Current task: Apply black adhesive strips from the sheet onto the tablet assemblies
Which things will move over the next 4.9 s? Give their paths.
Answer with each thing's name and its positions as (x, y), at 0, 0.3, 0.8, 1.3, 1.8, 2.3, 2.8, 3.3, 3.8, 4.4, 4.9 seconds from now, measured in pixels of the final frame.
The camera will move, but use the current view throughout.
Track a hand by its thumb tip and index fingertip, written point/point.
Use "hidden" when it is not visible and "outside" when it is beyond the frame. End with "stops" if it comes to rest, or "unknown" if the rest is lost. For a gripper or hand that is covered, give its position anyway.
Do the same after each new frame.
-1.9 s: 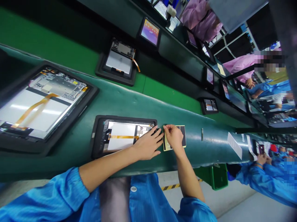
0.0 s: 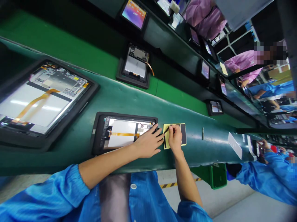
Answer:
black adhesive strip: (166, 130) (168, 128) (176, 129) (143, 131) (103, 134) (107, 132) (108, 131) (109, 128) (108, 130) (108, 130) hidden
left hand: (161, 151)/(163, 141) (161, 151)/(163, 141) (159, 139)/(161, 133) (118, 134)/(123, 126) (85, 142)/(91, 138) (86, 142)/(93, 139) (94, 144)/(101, 139) (110, 147)/(113, 135) (109, 147)/(113, 135) (109, 147)/(113, 134) (111, 147)/(113, 134)
right hand: (171, 126)/(170, 129) (174, 126)/(171, 128) (178, 128)/(176, 130) (144, 136)/(142, 140) (109, 136)/(111, 138) (113, 128)/(116, 131) (114, 124)/(117, 128) (115, 123)/(117, 127) (121, 120)/(122, 122) (118, 127)/(116, 117) (112, 129)/(103, 116)

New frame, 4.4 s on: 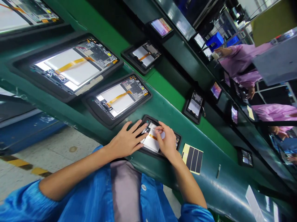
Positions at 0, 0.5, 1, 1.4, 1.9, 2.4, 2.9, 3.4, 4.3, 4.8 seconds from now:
open tablet assembly in black tray: (158, 138) (158, 138) (158, 138) (158, 138) (158, 138) (158, 138) (158, 138) (158, 138) (162, 139) (167, 136)
left hand: (142, 143)/(149, 134) (144, 144)/(149, 134) (145, 144)/(148, 134) (144, 144)/(149, 134) (147, 129)/(149, 129) (147, 128)/(148, 129) (146, 128)/(147, 129) (148, 128)/(147, 129) (150, 117)/(149, 116) (139, 124)/(138, 118)
right hand: (157, 131)/(157, 122) (150, 130)/(149, 118) (150, 128)/(150, 116) (156, 127)/(159, 116) (162, 132)/(165, 123) (162, 133)/(166, 124) (161, 134)/(166, 124) (162, 133)/(166, 124) (164, 137)/(171, 127) (160, 153)/(159, 144)

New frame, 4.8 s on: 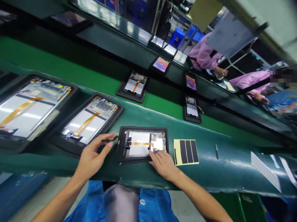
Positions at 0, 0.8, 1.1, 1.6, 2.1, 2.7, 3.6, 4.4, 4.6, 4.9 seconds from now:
open tablet assembly in black tray: (143, 144) (188, 103) stops
open tablet assembly in black tray: (192, 109) (199, 109) (199, 108) (195, 112) (148, 131) (142, 134) (136, 142) stops
left hand: (113, 142)/(114, 136) (118, 146)/(119, 141) (123, 147)/(123, 142) (125, 148)/(125, 142) (117, 147)/(114, 136) (118, 146)/(113, 133) (126, 159)/(131, 147) (124, 170)/(132, 161) (124, 173)/(132, 163) (125, 175)/(132, 166)
right hand: (151, 160)/(146, 152) (185, 114)/(190, 106) (195, 120)/(198, 112) (190, 119)/(200, 106) (168, 121)/(173, 106) (170, 138)/(175, 126) (156, 159)/(159, 147) (151, 161)/(154, 149) stops

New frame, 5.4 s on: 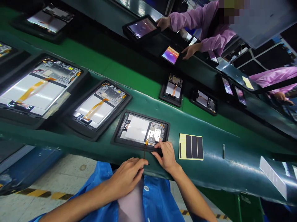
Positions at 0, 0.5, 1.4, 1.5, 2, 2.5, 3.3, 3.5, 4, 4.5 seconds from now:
left hand: (140, 168)/(147, 167) (142, 169)/(147, 170) (149, 166)/(142, 168) (150, 168)/(142, 170) (155, 168)/(146, 169) (139, 153)/(144, 146) (144, 154)/(145, 146) (137, 149)/(141, 142) (142, 148)/(144, 141) (144, 150)/(145, 143)
right hand: (154, 152)/(158, 139) (154, 152)/(158, 139) (154, 151)/(158, 139) (154, 151)/(157, 139) (151, 152)/(157, 141) (153, 148)/(156, 141) (147, 150)/(153, 141) (148, 151)/(152, 141) (152, 145)/(162, 132) (148, 151)/(158, 137)

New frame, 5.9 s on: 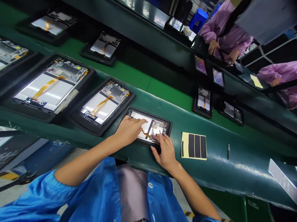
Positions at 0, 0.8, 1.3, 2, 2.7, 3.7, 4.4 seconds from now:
left hand: (140, 128)/(146, 124) (128, 127)/(130, 117) (130, 134)/(134, 123) (133, 126)/(136, 121) (129, 139)/(136, 132) (129, 134)/(131, 125) (128, 130)/(134, 123)
right hand: (153, 147)/(159, 134) (150, 144)/(153, 129) (146, 146)/(146, 132) (137, 143)/(138, 126) (136, 143)/(137, 127) stops

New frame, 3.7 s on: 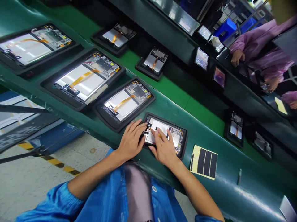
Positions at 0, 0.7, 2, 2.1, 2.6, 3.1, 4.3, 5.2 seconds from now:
left hand: (144, 136)/(148, 128) (144, 131)/(150, 126) (145, 142)/(150, 136) stops
right hand: (149, 145)/(152, 130) (149, 146)/(151, 130) (152, 144)/(154, 129) (153, 144)/(154, 129) (154, 144)/(157, 129) (155, 143)/(156, 129) (155, 144)/(154, 129) (156, 140)/(157, 125)

